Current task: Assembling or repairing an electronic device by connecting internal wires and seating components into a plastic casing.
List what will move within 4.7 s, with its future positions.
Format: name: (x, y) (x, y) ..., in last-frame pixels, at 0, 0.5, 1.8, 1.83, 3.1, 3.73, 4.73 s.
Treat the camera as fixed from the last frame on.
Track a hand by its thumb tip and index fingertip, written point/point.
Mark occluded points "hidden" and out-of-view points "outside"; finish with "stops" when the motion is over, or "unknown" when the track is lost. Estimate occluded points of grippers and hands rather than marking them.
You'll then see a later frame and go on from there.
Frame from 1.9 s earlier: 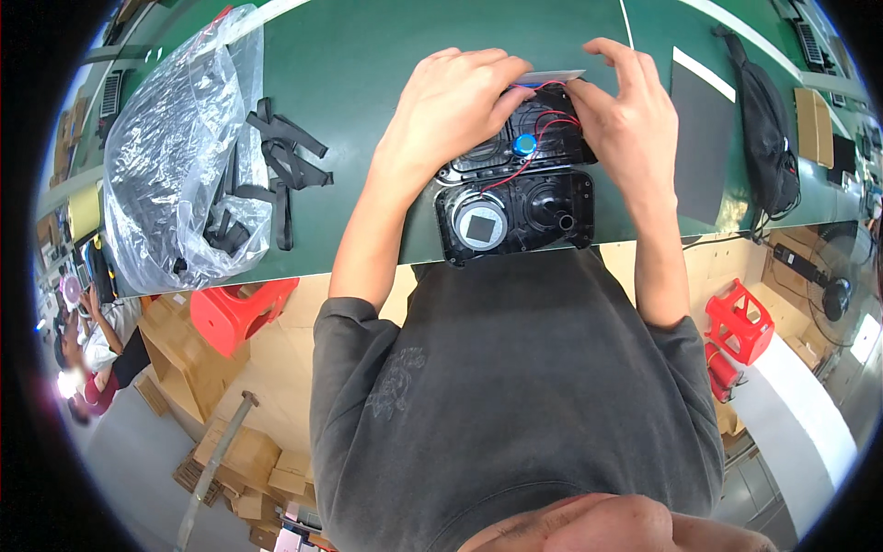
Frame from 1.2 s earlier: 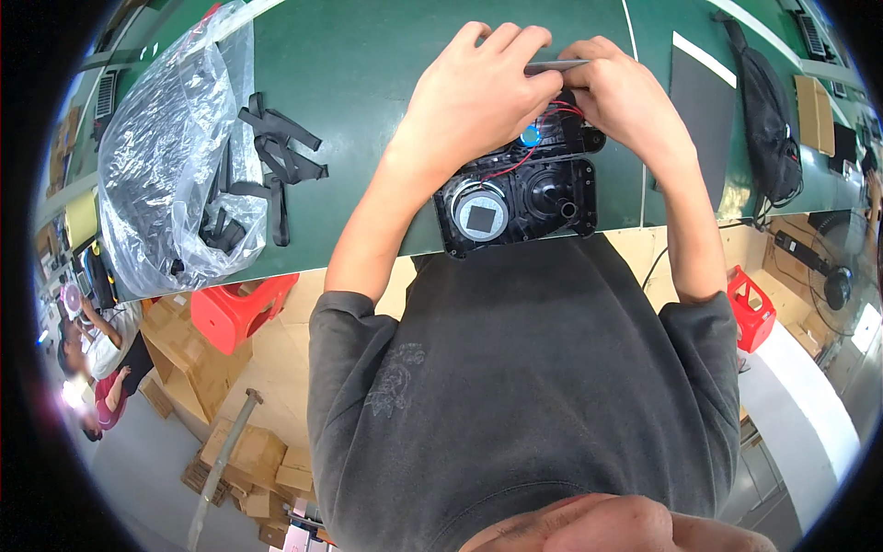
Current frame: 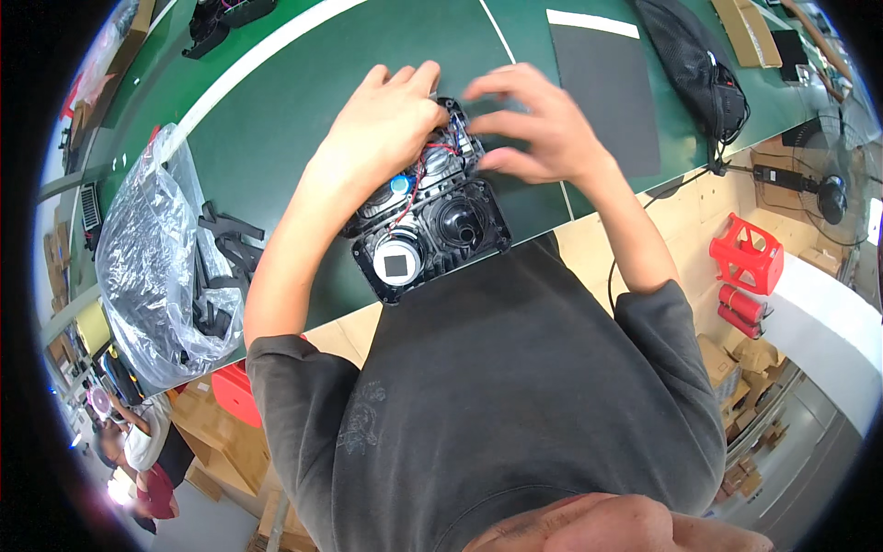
black adhesive foam sheet: (607, 94) (602, 97) (595, 97) (593, 97) (581, 100) stops
small black foam strip: hidden hidden (587, 31) (585, 31) (448, 158) stops
left hand: (428, 128)/(434, 120) (410, 136)/(428, 112) (431, 156)/(424, 165) (431, 157)/(424, 165) (431, 159)/(427, 160) (437, 163)/(428, 155) (434, 172)/(428, 162)
right hand: (475, 161)/(483, 130) (562, 40)/(558, 21) (594, 28)/(604, 23) (590, 28)/(601, 23) (461, 155)/(459, 137) (457, 164)/(447, 151) (455, 170)/(449, 155)

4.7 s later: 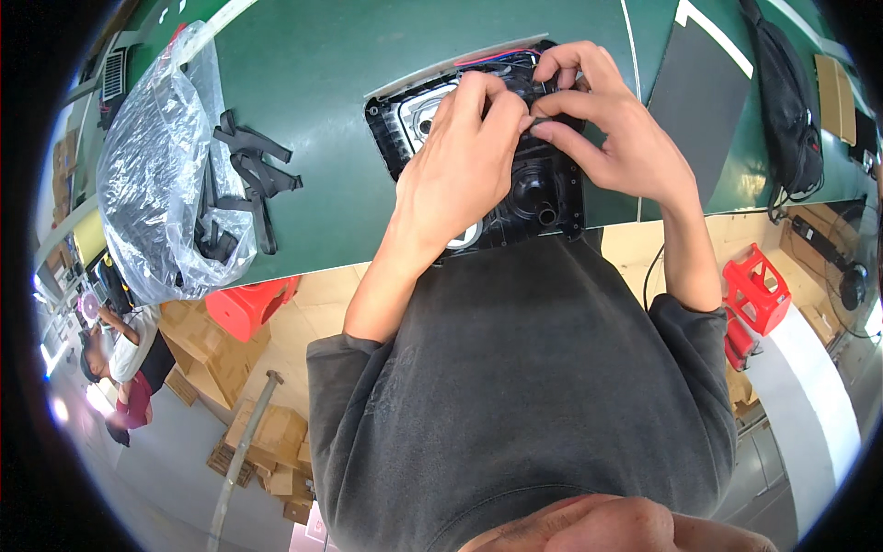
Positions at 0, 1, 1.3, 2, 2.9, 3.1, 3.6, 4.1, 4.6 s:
open black speaker casing with wires: (486, 149) (493, 162) (499, 157) (495, 155) (489, 167) (480, 177) (489, 169) (501, 165) (505, 158)
small black foam strip: (533, 123) (550, 125) (560, 121) (559, 128) hidden hidden hidden hidden hidden
black fabric loop strap: hidden hidden hidden hidden hidden hidden (231, 150) (575, 70) (562, 49)
left hand: (517, 130)/(514, 117) (519, 132)/(531, 115) (537, 133)/(548, 119) (530, 149)/(547, 133) (535, 133)/(540, 122) (463, 126)/(455, 116) (269, 166)/(261, 157) (525, 92)/(524, 74) (526, 82)/(520, 71)
right hand: (545, 136)/(543, 118) (566, 131)/(554, 108) (573, 126)/(571, 110) (586, 147)/(577, 134) (590, 122)/(582, 106) (602, 118)/(594, 102) (595, 67)/(587, 45) (598, 54)/(579, 27) (575, 45)/(567, 33)

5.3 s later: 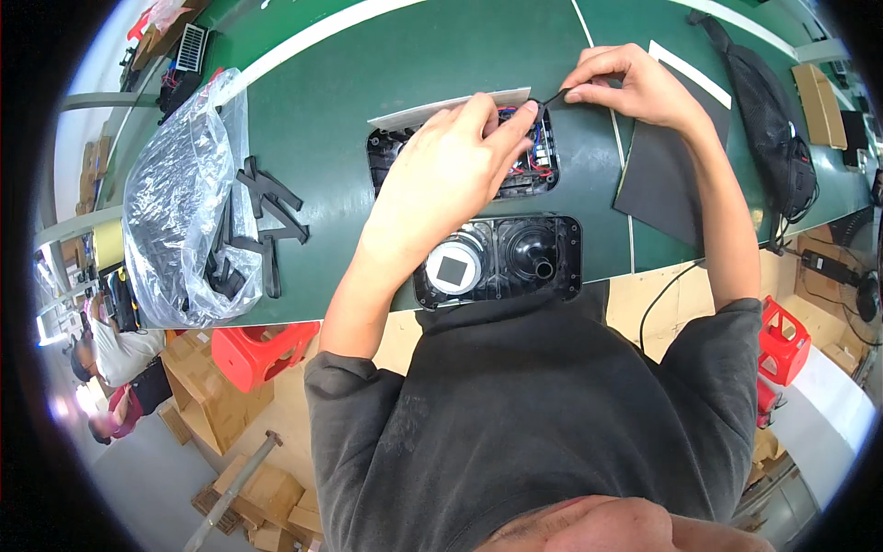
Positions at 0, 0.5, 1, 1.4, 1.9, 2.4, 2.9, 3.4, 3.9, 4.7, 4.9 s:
open black speaker casing with wires: (483, 207) (485, 222) (472, 197) (415, 82) outside outside hidden hidden hidden hidden hidden
open black speaker casing with wires: hidden outside outside outside outside outside (484, 223) (484, 224) (486, 223) stops
black fabric loop strap: (556, 97) (576, 81) (452, 41) outside outside hidden hidden hidden hidden hidden hidden
left hand: (514, 149)/(524, 112) (480, 300)/(477, 187) (475, 297)/(445, 251) (425, 201)/(392, 169) outside (436, 58)/(405, 3) (462, 315)/(455, 234) (468, 166)/(486, 145) (487, 131)/(490, 111) (471, 145)/(486, 122) (483, 145)/(494, 128)
right hand: (572, 100)/(563, 91) (605, 93)/(585, 62) (664, 85)/(660, 67) outside outside outside (561, 270)/(530, 231) (558, 158)/(536, 139) (521, 120)/(524, 107) (522, 125)/(521, 114) (536, 134)/(531, 119)

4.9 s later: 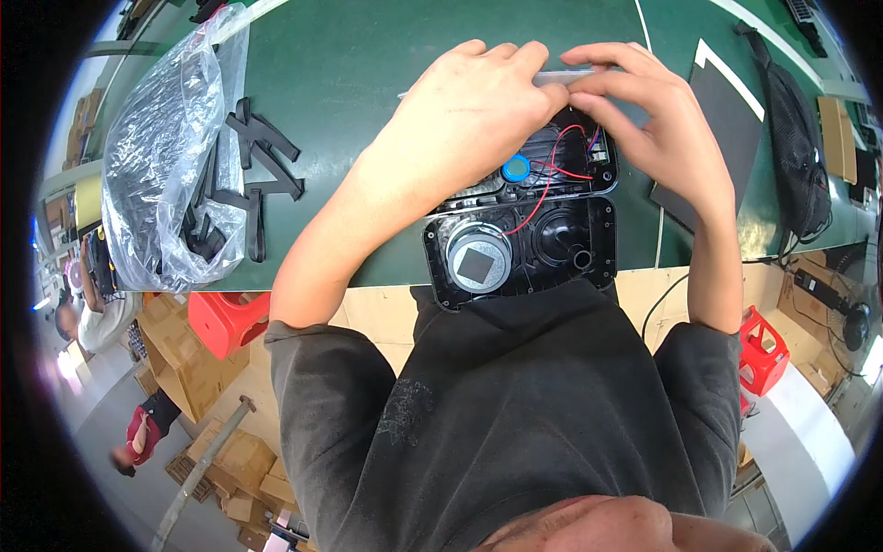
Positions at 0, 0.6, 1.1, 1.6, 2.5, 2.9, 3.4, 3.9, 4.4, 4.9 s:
open black speaker casing with wires: (515, 200) (514, 205) (513, 207) (509, 201) (510, 155) stops
black adhesive foam sheet: (715, 141) (715, 141) (715, 141) (715, 141) (701, 159) (699, 159) (700, 158) (703, 157) (699, 156) (723, 136)
small black foam strip: hidden hidden hidden hidden (714, 74) (714, 76) (712, 73) (730, 79) (713, 72) (591, 134)
left hand: (526, 108)/(540, 91) (527, 122)/(537, 103) (534, 122)/(539, 108) (510, 293)/(532, 162) (560, 149)/(561, 80) (558, 130)/(560, 85) (556, 124)/(556, 112) (556, 129)/(553, 115) (554, 133)/(552, 119) (546, 128)/(538, 121)
right hand: (588, 105)/(585, 88) (595, 182)/(607, 146) (557, 210)/(593, 143) (567, 218)/(592, 135) (707, 80)/(710, 62) (710, 80)/(713, 69) (712, 81)/(718, 66) (725, 77)/(733, 74) (712, 74)/(721, 76) (619, 142)/(619, 122)

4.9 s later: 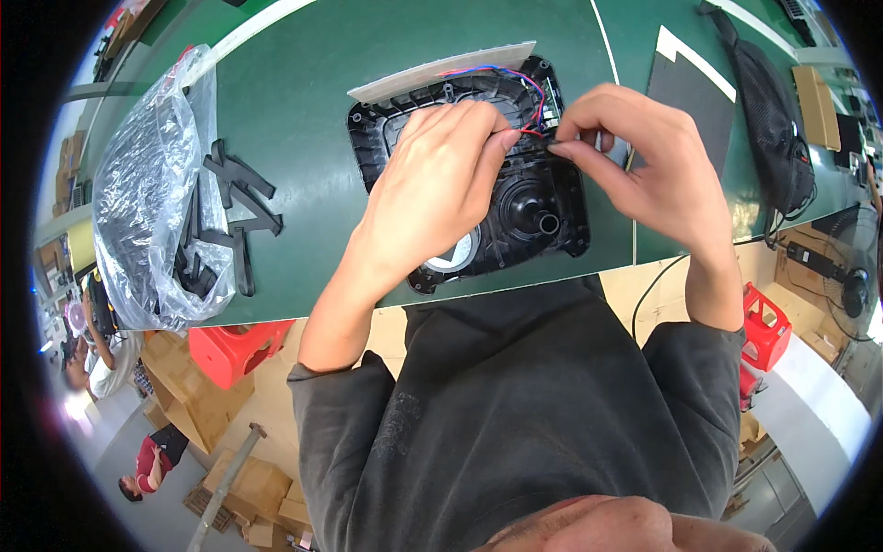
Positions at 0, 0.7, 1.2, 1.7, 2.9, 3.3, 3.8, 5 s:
small black foam strip: (546, 144) (525, 139) (519, 127) (526, 129) (541, 113) (540, 129) hidden hidden
left hand: (502, 142)/(494, 136) (492, 148)/(495, 133) (493, 155)/(501, 139) (503, 140)/(507, 124) (520, 122)/(528, 104) (521, 137)/(526, 123) (518, 145)/(528, 135) (476, 179)/(487, 164)
right hand: (576, 148)/(574, 128) (546, 151)/(546, 136) (541, 130)/(530, 105) (540, 137)/(532, 118) (555, 121)/(550, 103) (561, 126)/(556, 114) (565, 141)/(562, 122) (549, 103)/(510, 54)

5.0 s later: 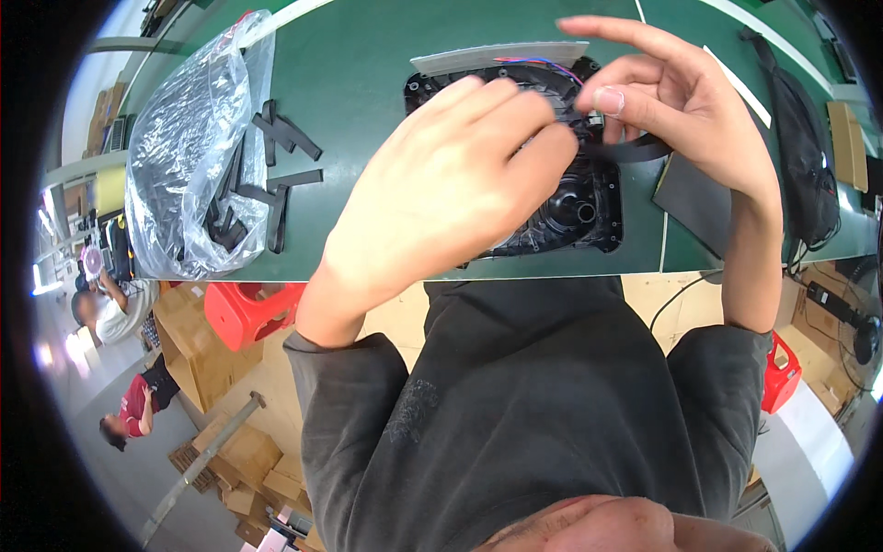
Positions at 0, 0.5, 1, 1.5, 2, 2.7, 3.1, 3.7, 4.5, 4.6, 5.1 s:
black fabric loop strap: (624, 150) (606, 94) (599, 62) (593, 68) (596, 64) (601, 69) (617, 57) (621, 67) (609, 75) (608, 75) (624, 78)
left hand: (523, 159)/(536, 144) (564, 107)/(574, 83) (563, 87)/(562, 78) (550, 98)/(550, 90) (569, 93)/(556, 83) (565, 100)/(581, 73) (577, 104)/(590, 74) (584, 105)/(589, 73) (585, 118)/(588, 71) (582, 122)/(586, 71) (486, 228)/(477, 141)
right hand: (598, 95)/(565, 50) (617, 61)/(599, 43) (615, 50)/(595, 30) (606, 68)/(594, 57) (599, 71)/(593, 63) (609, 84)/(603, 74) (620, 76)/(607, 53) (614, 64)/(601, 53) (619, 84)/(606, 72) (618, 84)/(605, 77) (636, 90)/(622, 55)

